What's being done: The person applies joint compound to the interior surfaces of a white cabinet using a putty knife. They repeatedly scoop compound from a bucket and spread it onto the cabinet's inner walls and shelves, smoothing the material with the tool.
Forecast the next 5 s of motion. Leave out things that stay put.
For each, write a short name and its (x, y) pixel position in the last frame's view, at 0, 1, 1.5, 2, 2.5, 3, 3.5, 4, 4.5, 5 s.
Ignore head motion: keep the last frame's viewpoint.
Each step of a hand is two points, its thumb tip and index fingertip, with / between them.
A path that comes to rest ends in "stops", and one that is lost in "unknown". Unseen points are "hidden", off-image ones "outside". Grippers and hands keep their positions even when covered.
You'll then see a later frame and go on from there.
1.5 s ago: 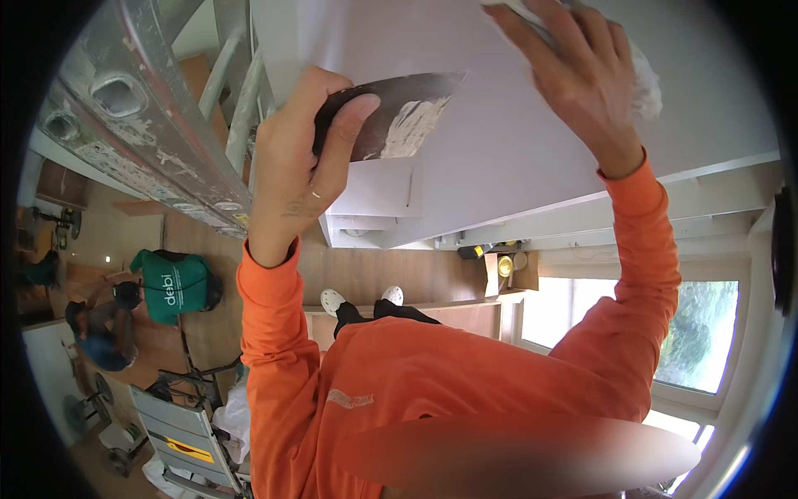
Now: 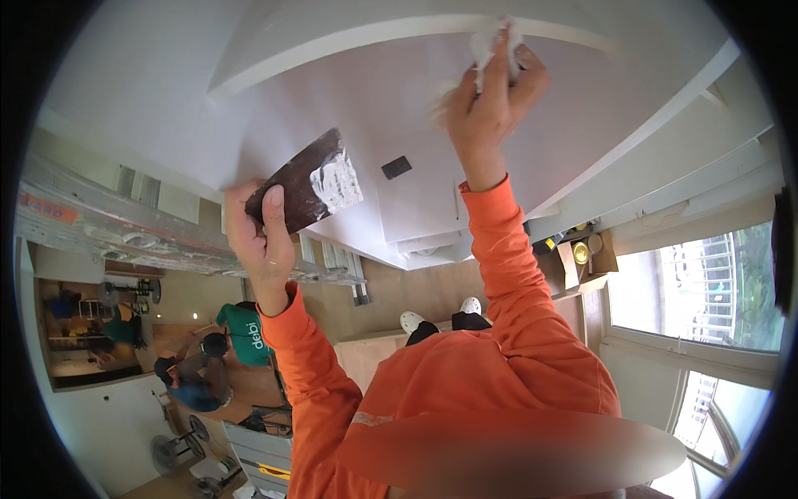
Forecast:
white cloth rag: (484, 56) (429, 52) (435, 29) (443, 15) (429, 22) (305, 68) (211, 135) (175, 135) outside outside
left hand: (271, 190)/(264, 187) (284, 181)/(277, 185) (286, 181)/(277, 184) (287, 184)/(280, 186) (288, 182)/(280, 185) (289, 181)/(280, 184) (292, 180)/(283, 181) (294, 179)/(285, 178) stops
right hand: (472, 69)/(492, 26) outside outside outside/(446, 6) outside/(442, 4) outside/(374, 17) outside/(327, 21) outside/(323, 1) outside outside

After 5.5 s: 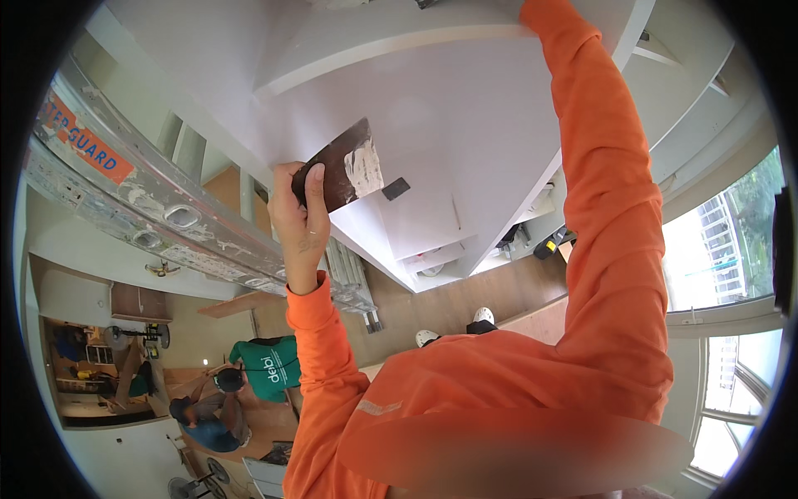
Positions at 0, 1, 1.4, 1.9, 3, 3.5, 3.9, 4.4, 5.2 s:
wide putty knife with white compound: (342, 170) (337, 178) (326, 173) (328, 164) (345, 162) (340, 159) (338, 156) (340, 155) (348, 147)
white cloth rag: (339, 4) (339, 4) (339, 4) (339, 4) (339, 4) (339, 4) (339, 4) (339, 4) (364, 3)
left hand: (316, 168)/(309, 171) (303, 176)/(295, 177) (293, 168)/(280, 171) (302, 167)/(295, 175) (325, 159)/(318, 164) (321, 162)/(315, 168) (320, 162)/(312, 170) (322, 158)/(313, 165) (336, 161)/(330, 165)
right hand: outside (575, 52)/(646, 70) (566, 55)/(642, 70) (561, 52)/(638, 61) (575, 50)/(647, 64) (504, 173)/(531, 161) (422, 272)/(406, 247) (425, 304)/(412, 280) outside

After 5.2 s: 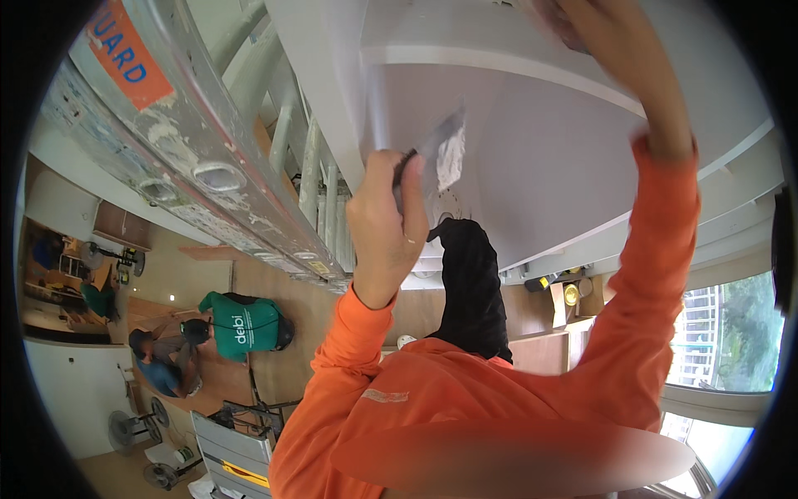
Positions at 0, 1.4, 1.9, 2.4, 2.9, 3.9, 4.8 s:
wide putty knife with white compound: (439, 153) (460, 151) stops
white cloth rag: (539, 15) outside outside outside outside outside outside
left hand: (420, 164)/(412, 166) (441, 159)/(435, 156) (440, 152)/(433, 155) (443, 145)/(434, 150) (448, 142)/(440, 144) (453, 147)/(443, 154) (454, 147)/(443, 154)

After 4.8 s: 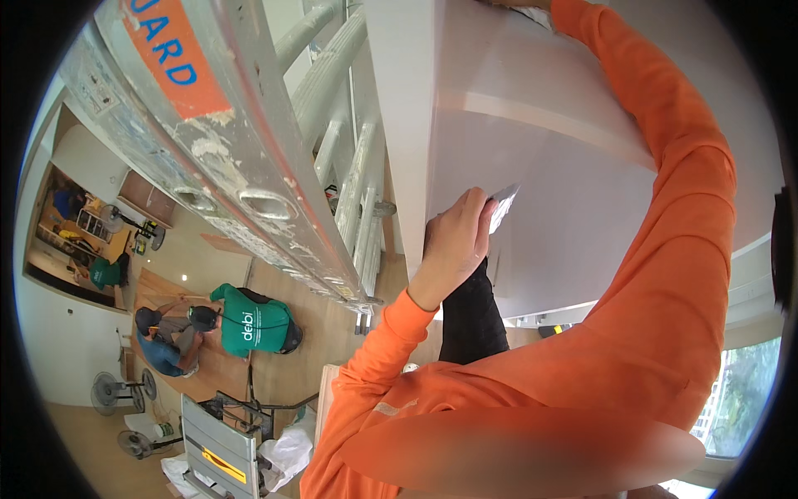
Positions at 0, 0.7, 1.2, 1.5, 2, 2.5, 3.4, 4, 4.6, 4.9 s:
white cloth rag: (532, 16) (550, 28) (551, 37) (567, 53) (561, 46) (545, 34) (558, 46) (567, 59) (571, 52) (571, 51)
right hand: outside (479, 4)/outside (471, 9)/(461, 1) (484, 21)/(471, 14) (476, 15)/(470, 10) (467, 4)/outside (464, 15)/(463, 9) (471, 27)/(469, 21) (472, 23)/(469, 13) (477, 27)/(471, 13)

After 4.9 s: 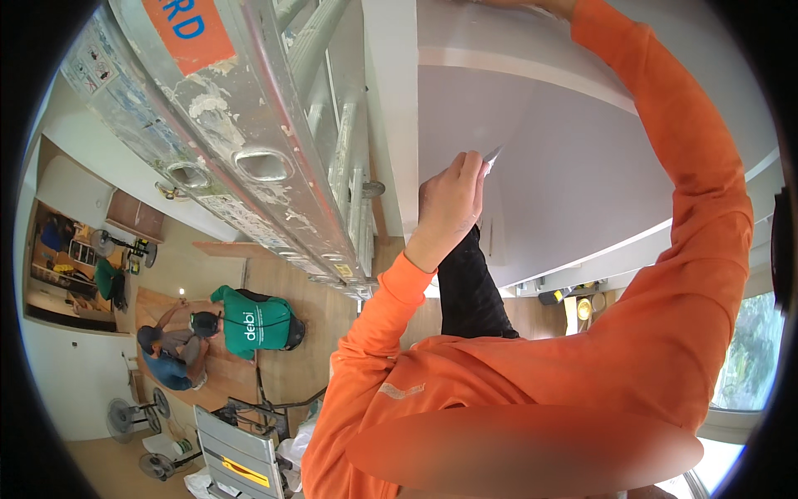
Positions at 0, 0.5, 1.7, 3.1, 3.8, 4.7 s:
white cloth rag: (536, 11) (531, 21) (525, 20) (531, 20) (556, 28) hidden
left hand: (486, 166)/(473, 172) (485, 165)/(472, 172) (481, 162)/(470, 168) (480, 160)/(467, 164) (475, 174)/(465, 173) (470, 181)/(464, 177)
right hand: outside (458, 7)/(448, 2) outside (433, 2)/outside outside outside

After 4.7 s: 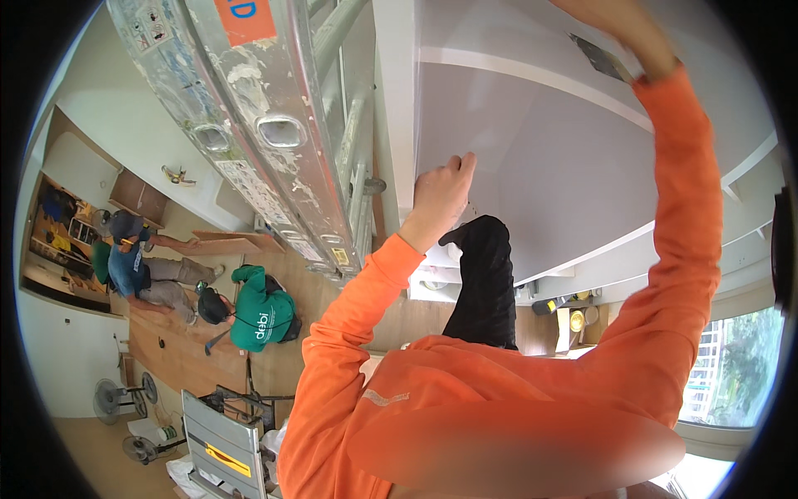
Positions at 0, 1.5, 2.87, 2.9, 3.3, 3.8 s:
white cloth rag: hidden (559, 48) hidden hidden hidden (533, 28)
right hand: outside (538, 48)/(525, 45) (554, 110)/(570, 79) (551, 111)/(565, 78) (533, 106)/(543, 71) (528, 183)/(534, 177)

